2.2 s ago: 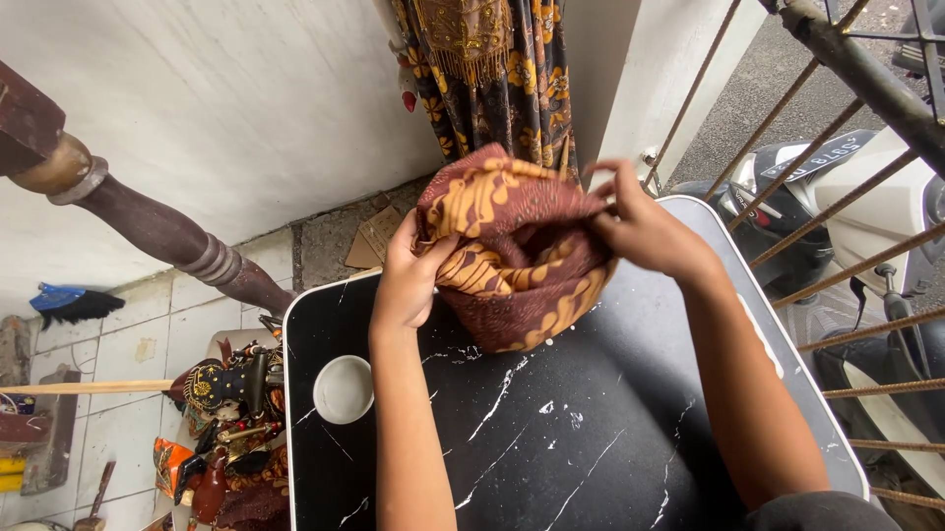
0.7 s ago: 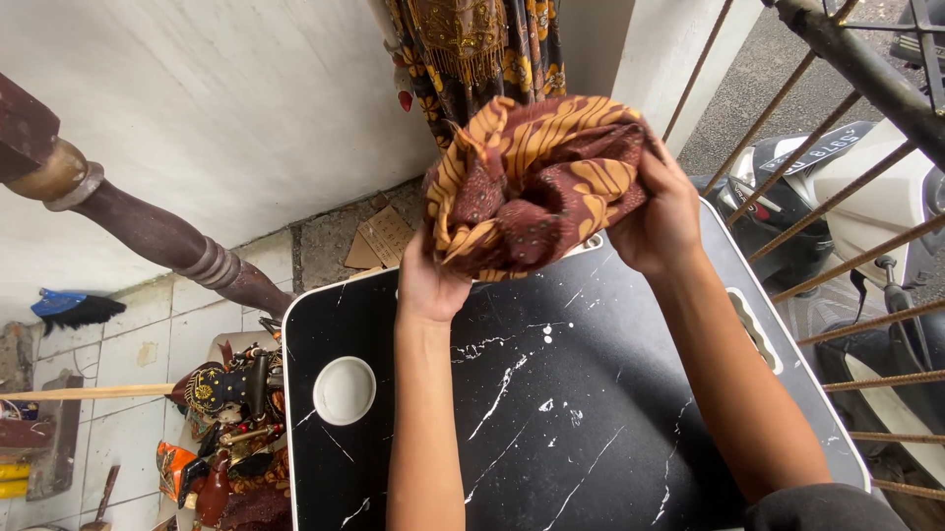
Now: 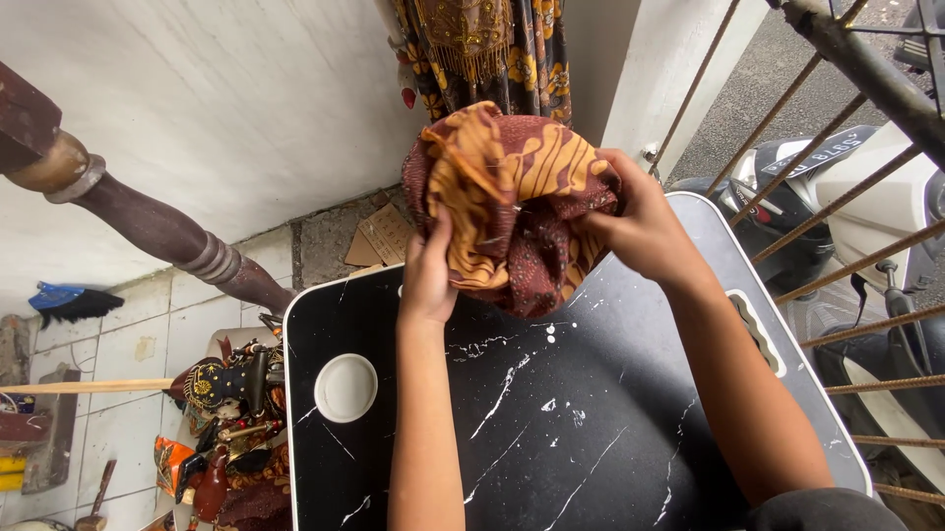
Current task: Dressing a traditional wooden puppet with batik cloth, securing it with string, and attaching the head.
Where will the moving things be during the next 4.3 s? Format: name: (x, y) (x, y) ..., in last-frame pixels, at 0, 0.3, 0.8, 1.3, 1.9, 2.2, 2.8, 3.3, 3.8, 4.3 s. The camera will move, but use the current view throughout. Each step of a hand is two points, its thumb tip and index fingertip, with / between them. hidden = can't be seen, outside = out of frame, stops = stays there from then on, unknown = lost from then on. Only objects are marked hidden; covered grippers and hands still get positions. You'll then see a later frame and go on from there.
maroon and orange batik cloth skirt with drawstring: (509, 207) (522, 221) (527, 244) (532, 262) (512, 239) (530, 226) (507, 229) (527, 285) (513, 290) (521, 298)
left hand: (449, 197)/(465, 201) (448, 194)/(425, 192) (482, 208)/(488, 219) (454, 188)/(484, 186) (419, 234)/(386, 172) (497, 250)/(421, 163) (447, 203)/(408, 181) (460, 321)/(471, 254) (513, 276)/(513, 257) (499, 248)/(492, 248)
right hand: (585, 221)/(573, 158) (565, 215)/(558, 179) (537, 246)/(538, 159) (594, 180)/(579, 168) (584, 228)/(597, 109) (581, 207)/(598, 137) (566, 275)/(559, 152) (605, 388)/(552, 353) (563, 368)/(551, 348) (529, 283)/(527, 263)

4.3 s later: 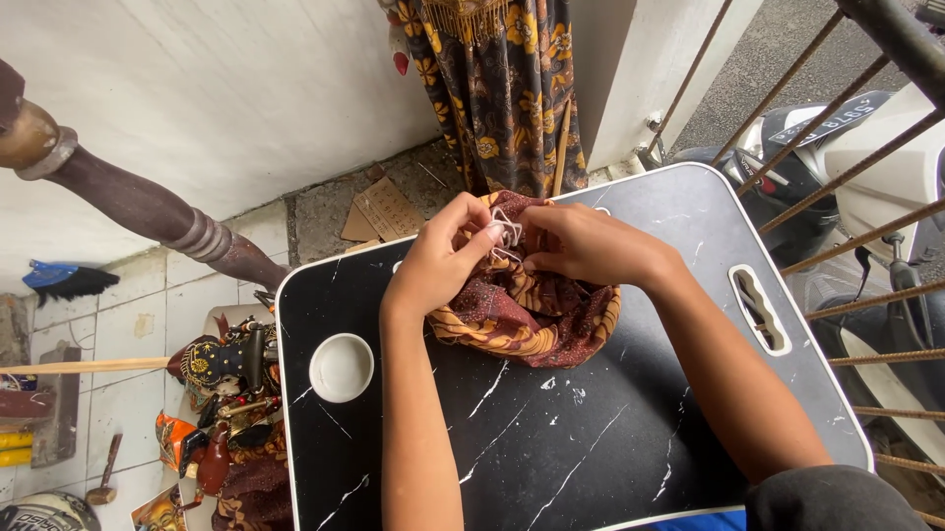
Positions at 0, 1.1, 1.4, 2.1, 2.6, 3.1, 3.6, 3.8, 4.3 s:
left hand: (497, 230)/(491, 230) (285, 218)/(331, 176) (407, 223)/(459, 192) (501, 274)/(492, 266) (499, 263)/(499, 240) (477, 220)/(468, 204) (432, 183)/(417, 172) (495, 224)/(480, 209) (461, 219)/(461, 206)
right hand: (529, 267)/(528, 244) (512, 255)/(513, 259) (515, 247)/(517, 247) (518, 210)/(519, 213) (504, 280)/(508, 256) (492, 286)/(498, 261) (519, 239)/(519, 248) (561, 207)/(559, 213) (609, 390)/(561, 382)

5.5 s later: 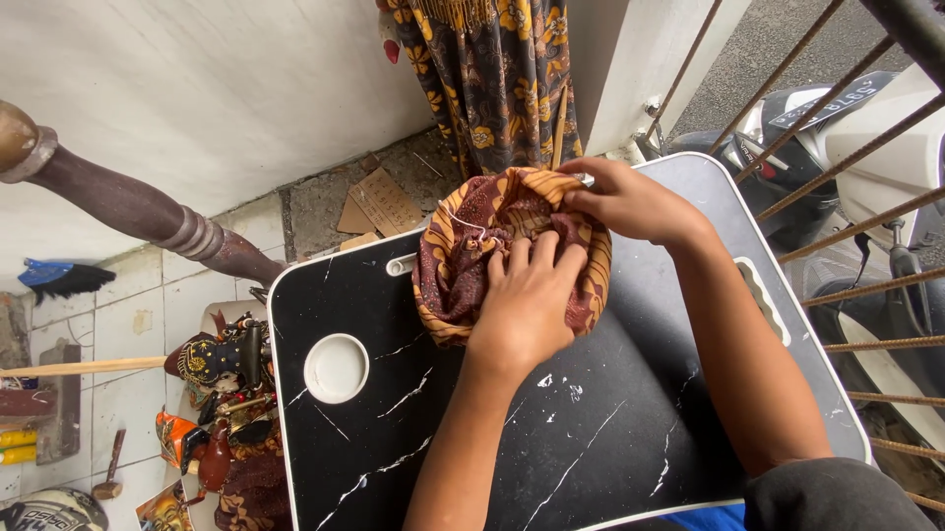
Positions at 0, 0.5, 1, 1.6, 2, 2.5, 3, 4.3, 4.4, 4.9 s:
maroon and orange batik cloth skirt with drawstring: (509, 255) (482, 212) (498, 236) (506, 233) (504, 264) (520, 274) (521, 267) (552, 278) stops
left hand: (570, 330)/(579, 268) (388, 158)/(423, 149) (404, 178)/(437, 169) (461, 201)/(439, 155) (431, 208)/(439, 184) (470, 220)/(434, 175) (455, 278)/(471, 225) (509, 122)/(528, 124) (534, 115)/(559, 126) (932, 95)/(919, 131)
right hand: (571, 197)/(554, 174) (590, 167)/(571, 108) (539, 216)/(524, 137) (497, 259)/(526, 121) (553, 202)/(532, 172) (536, 213)/(523, 179) (561, 271)/(538, 243) (712, 86)/(683, 67) (751, 81)/(719, 60) outside

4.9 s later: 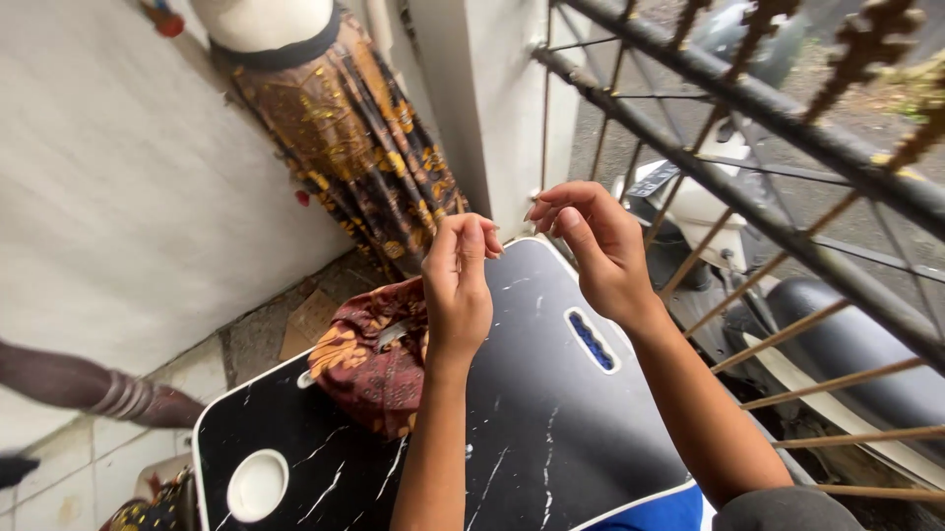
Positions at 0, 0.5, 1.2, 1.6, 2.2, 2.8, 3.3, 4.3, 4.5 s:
red-brown wooden puppet torso with arms: hidden outside outside outside outside outside outside (646, 171) (504, 255)
left hand: (471, 222)/(493, 233) (779, 189)/(788, 220) outside outside outside outside outside (536, 180)/(561, 166) (414, 279)/(439, 261)
right hand: (566, 210)/(541, 199) outside/(914, 189) outside outside outside outside outside (663, 283)/(737, 204) (538, 326)/(561, 263)

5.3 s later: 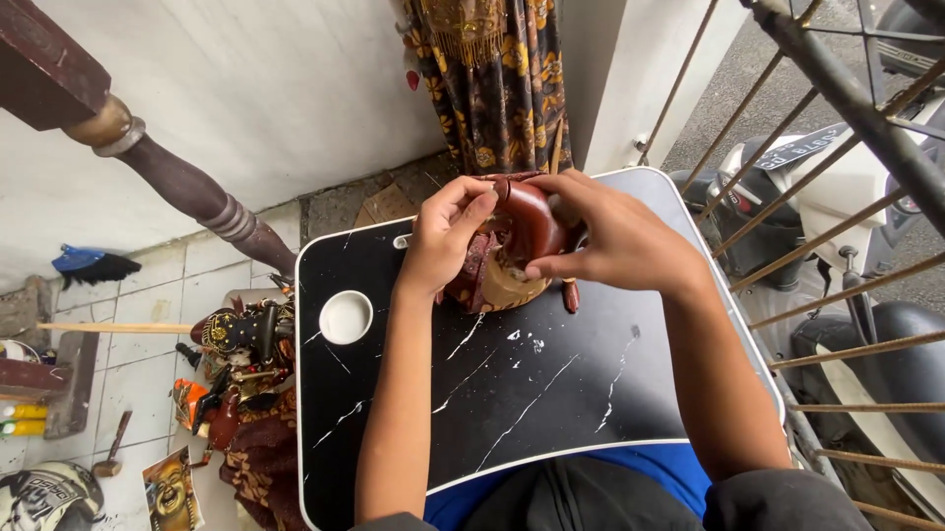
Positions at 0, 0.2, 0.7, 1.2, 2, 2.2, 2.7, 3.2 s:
maroon and orange batik cloth skirt with drawstring: (490, 258) (490, 258) (492, 247) (442, 211) (444, 206) (442, 206) (448, 211) (459, 200)
red-brown wooden puppet torso with arms: (532, 224) (541, 190) (572, 178) (522, 162) (493, 166) (493, 172) (493, 161) (505, 146)
left hand: (496, 192)/(503, 198) (419, 178)/(422, 175) (444, 231)/(437, 226) (401, 191)/(389, 166) (423, 196)/(405, 163) (413, 190)/(402, 162) (412, 190)/(407, 166) (390, 177)/(392, 176)
right hand: (521, 285)/(521, 189) (528, 230)/(552, 159) (575, 173)/(610, 150) (518, 164)/(552, 147) (497, 169)/(511, 153) (507, 174)/(511, 164) (496, 178)/(493, 158) (511, 166)/(504, 150)

